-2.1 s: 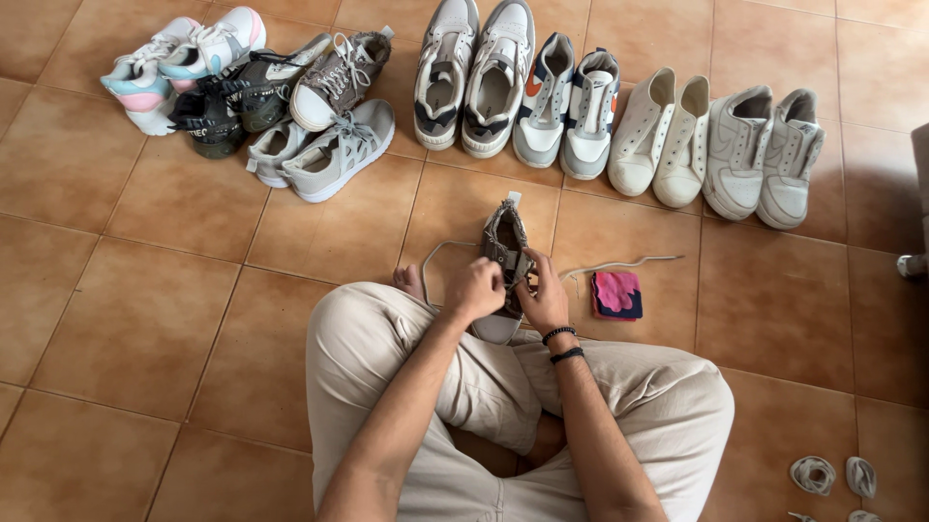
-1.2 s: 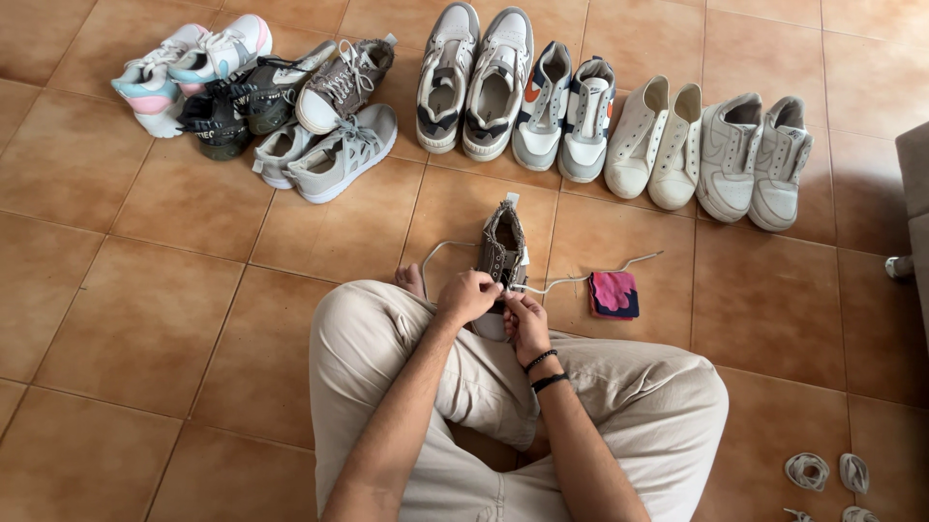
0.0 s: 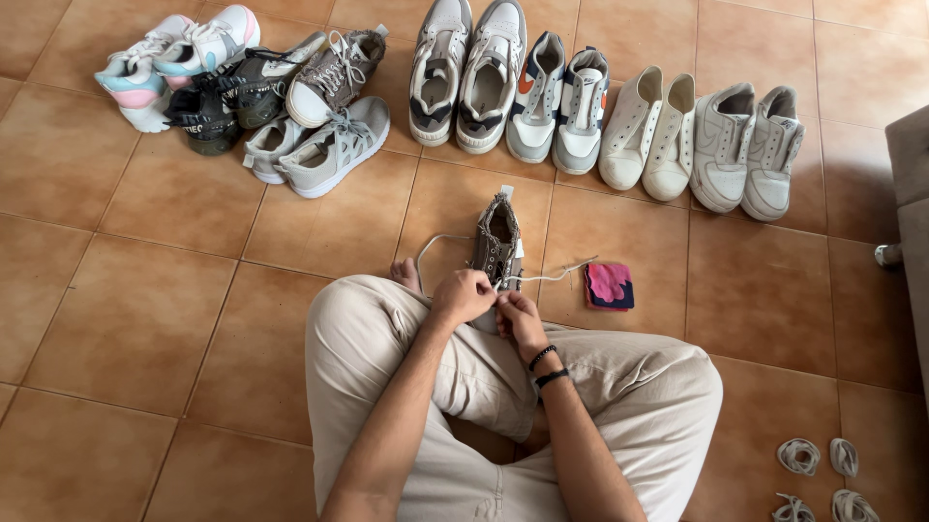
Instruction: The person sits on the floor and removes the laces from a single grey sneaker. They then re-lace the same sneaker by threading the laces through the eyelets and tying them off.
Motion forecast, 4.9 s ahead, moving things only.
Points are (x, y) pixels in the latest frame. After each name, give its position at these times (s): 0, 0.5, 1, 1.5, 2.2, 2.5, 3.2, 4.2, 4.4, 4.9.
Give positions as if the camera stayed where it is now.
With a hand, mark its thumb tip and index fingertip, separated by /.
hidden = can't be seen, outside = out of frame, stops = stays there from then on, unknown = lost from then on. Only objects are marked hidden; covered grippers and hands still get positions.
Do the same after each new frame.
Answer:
off-white shoelace: (501, 286) (490, 294) (503, 296) (502, 308) (493, 301) (504, 281) (451, 261) (445, 254) (493, 281) (493, 280)
left hand: (493, 291)/(487, 291) (496, 289)/(488, 290) (510, 316)/(505, 323) (500, 296)/(491, 297) (496, 299)/(486, 302) (505, 290)/(501, 281) (414, 220)/(391, 193) (477, 262)/(495, 239) (479, 258)/(487, 244) (477, 257)/(487, 250)
right hand: (500, 300)/(496, 304) (487, 315)/(485, 319) (507, 295)/(501, 301) (511, 291)/(499, 302) (491, 324)/(489, 324) (522, 277)/(518, 271) (502, 283)/(496, 270) (496, 284)/(497, 281) stops

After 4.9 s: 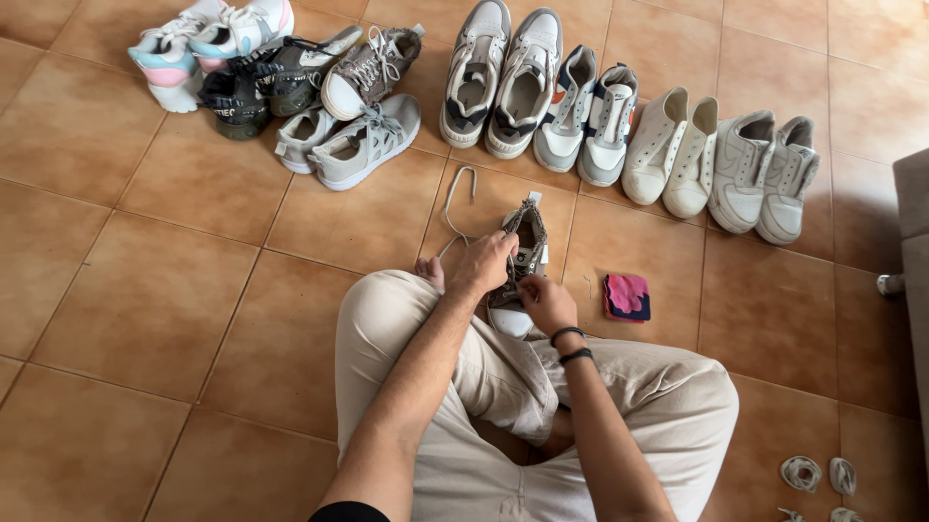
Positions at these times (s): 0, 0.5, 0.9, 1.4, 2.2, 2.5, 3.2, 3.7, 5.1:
off-white shoelace: (512, 283) (517, 285) (515, 287) (517, 288) (524, 291) (527, 303) (532, 294) (511, 283) (513, 284)
left hand: (499, 259)/(510, 252) (510, 270)/(509, 273) (517, 281)/(511, 286) (523, 305)/(527, 303) (530, 308)/(532, 324) (527, 302)/(527, 313) (501, 287)/(499, 286) (499, 293)/(500, 282) (504, 278)/(502, 279)
right hand: (521, 291)/(522, 285) (531, 295)/(529, 292) (531, 295)/(527, 294) (533, 296)/(529, 297) (552, 300)/(544, 308) (550, 323)/(543, 336) (696, 293)/(710, 290) (516, 280)/(542, 247) (514, 298)/(510, 297)

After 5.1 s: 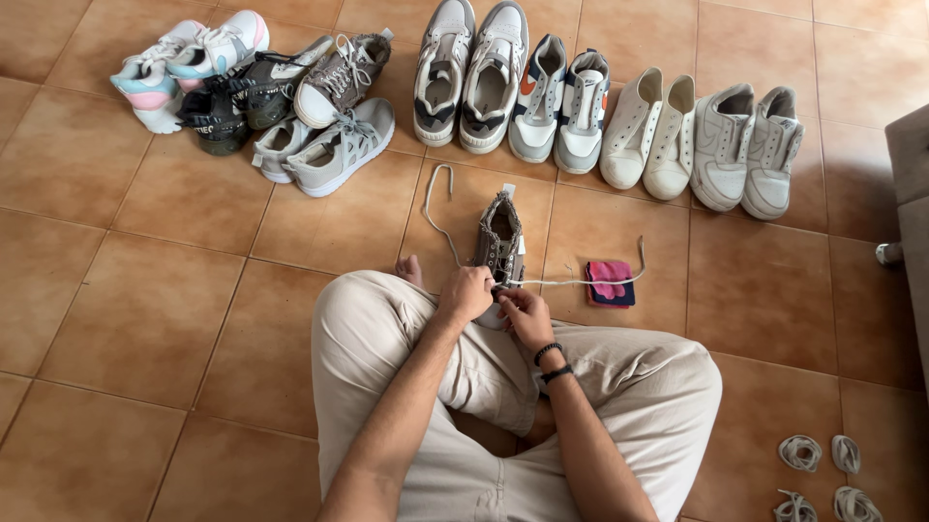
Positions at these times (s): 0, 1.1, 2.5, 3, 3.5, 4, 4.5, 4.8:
off-white shoelace: (501, 286) (507, 292) (490, 306) (476, 290) (447, 280) (466, 289) (484, 291) (491, 285)
left hand: (492, 280)/(490, 281) (506, 296)/(503, 303) (497, 292)/(491, 293) (446, 244)/(446, 246) (397, 235)/(352, 207) (438, 253)/(437, 247) (502, 287)/(500, 301) (499, 287)/(495, 290)
right hand: (503, 299)/(500, 298) (511, 297)/(505, 302) (497, 312)/(495, 318) (500, 304)/(499, 297) (496, 298)/(494, 289) (511, 294)/(510, 293) (511, 296)/(509, 292) (519, 290)/(518, 282)

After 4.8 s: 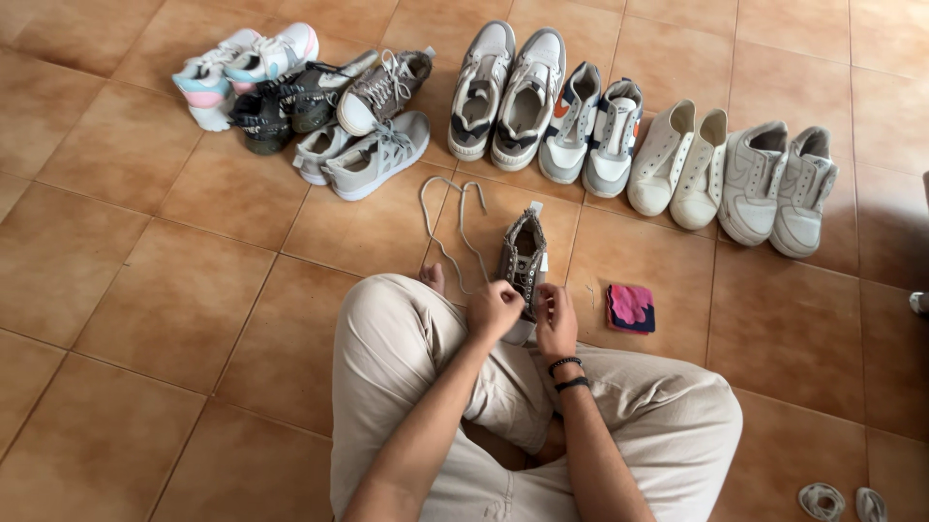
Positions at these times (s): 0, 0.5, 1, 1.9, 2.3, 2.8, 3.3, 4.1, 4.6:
off-white shoelace: (511, 293) (512, 288) (517, 292) (524, 305) (537, 322) (540, 314) (549, 318) (523, 298) (524, 293)
left hand: (519, 295)/(515, 298) (537, 308)/(539, 309) (536, 293)/(530, 302) (557, 342)/(550, 345) (527, 301)/(539, 326) (558, 343)/(546, 349) (499, 280)/(499, 274) (514, 303)/(520, 295) (526, 299)/(518, 296)
right hand: (539, 300)/(539, 292) (548, 291)/(541, 295) (554, 290)/(546, 308) (555, 306)/(542, 316) (555, 329)/(555, 334) (550, 312)/(543, 326) (723, 305)/(719, 293) (532, 301)/(545, 273) (533, 299)/(544, 275)

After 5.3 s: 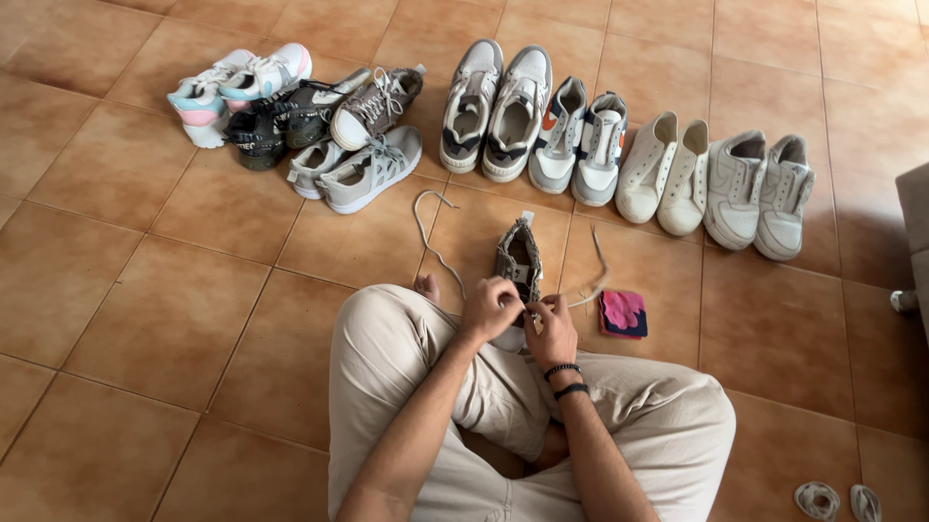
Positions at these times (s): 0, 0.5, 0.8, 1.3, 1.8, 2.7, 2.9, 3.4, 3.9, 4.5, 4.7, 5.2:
off-white shoelace: (523, 307) (525, 308) (507, 294) (518, 310) (508, 297) (516, 299) (505, 290) (530, 312) (525, 296) (526, 314) (524, 313) (538, 333)
left hand: (517, 296)/(513, 299) (522, 307)/(516, 303) (489, 272)/(485, 269) (520, 307)/(516, 303) (497, 280)/(501, 286) (520, 287)/(513, 295) (485, 267)/(490, 281) (527, 304)/(523, 307) (484, 290)/(482, 282) (528, 323)/(525, 329) (507, 313)/(508, 307) (536, 331)/(537, 327)
right hand: (527, 316)/(528, 306) (527, 316)/(529, 307) (524, 316)/(526, 313) (526, 317)/(529, 309) (519, 316)/(521, 307) (519, 314)/(523, 309) (521, 311)/(524, 307) (536, 323)/(536, 305) (616, 310)/(641, 285) (525, 330)/(525, 317) (533, 320)/(532, 318) (528, 331)/(529, 317)

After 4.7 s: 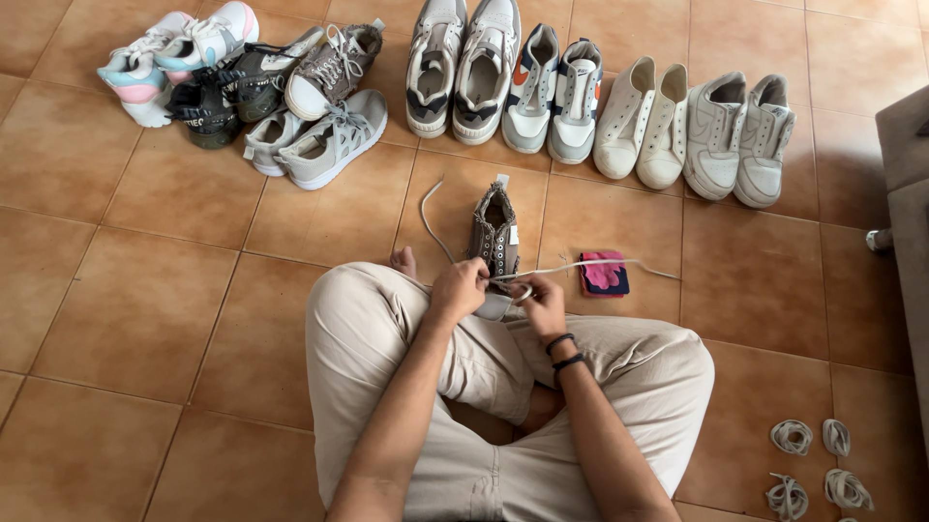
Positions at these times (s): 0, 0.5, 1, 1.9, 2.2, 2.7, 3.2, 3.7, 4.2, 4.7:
off-white shoelace: (505, 281) (519, 301) (534, 278) (539, 268) (530, 293) (541, 286) (544, 272) (555, 265) (547, 307) (537, 323)
left hand: (488, 282)/(488, 276) (517, 299)/(518, 295) (497, 282)/(497, 280) (512, 281)/(513, 279) (522, 282)/(521, 276) (523, 286)/(520, 261) (523, 289)/(521, 294) (430, 270)/(453, 270) (535, 311)/(536, 337) (498, 274)/(524, 288)
right hand: (515, 287)/(514, 285) (510, 299)/(511, 284) (565, 271)/(559, 270) (561, 275)/(561, 265) (510, 297)/(509, 292) (531, 282)/(527, 285) (547, 274)/(546, 274) (678, 275)/(679, 259) (554, 307)/(545, 293) (528, 347)/(527, 341)

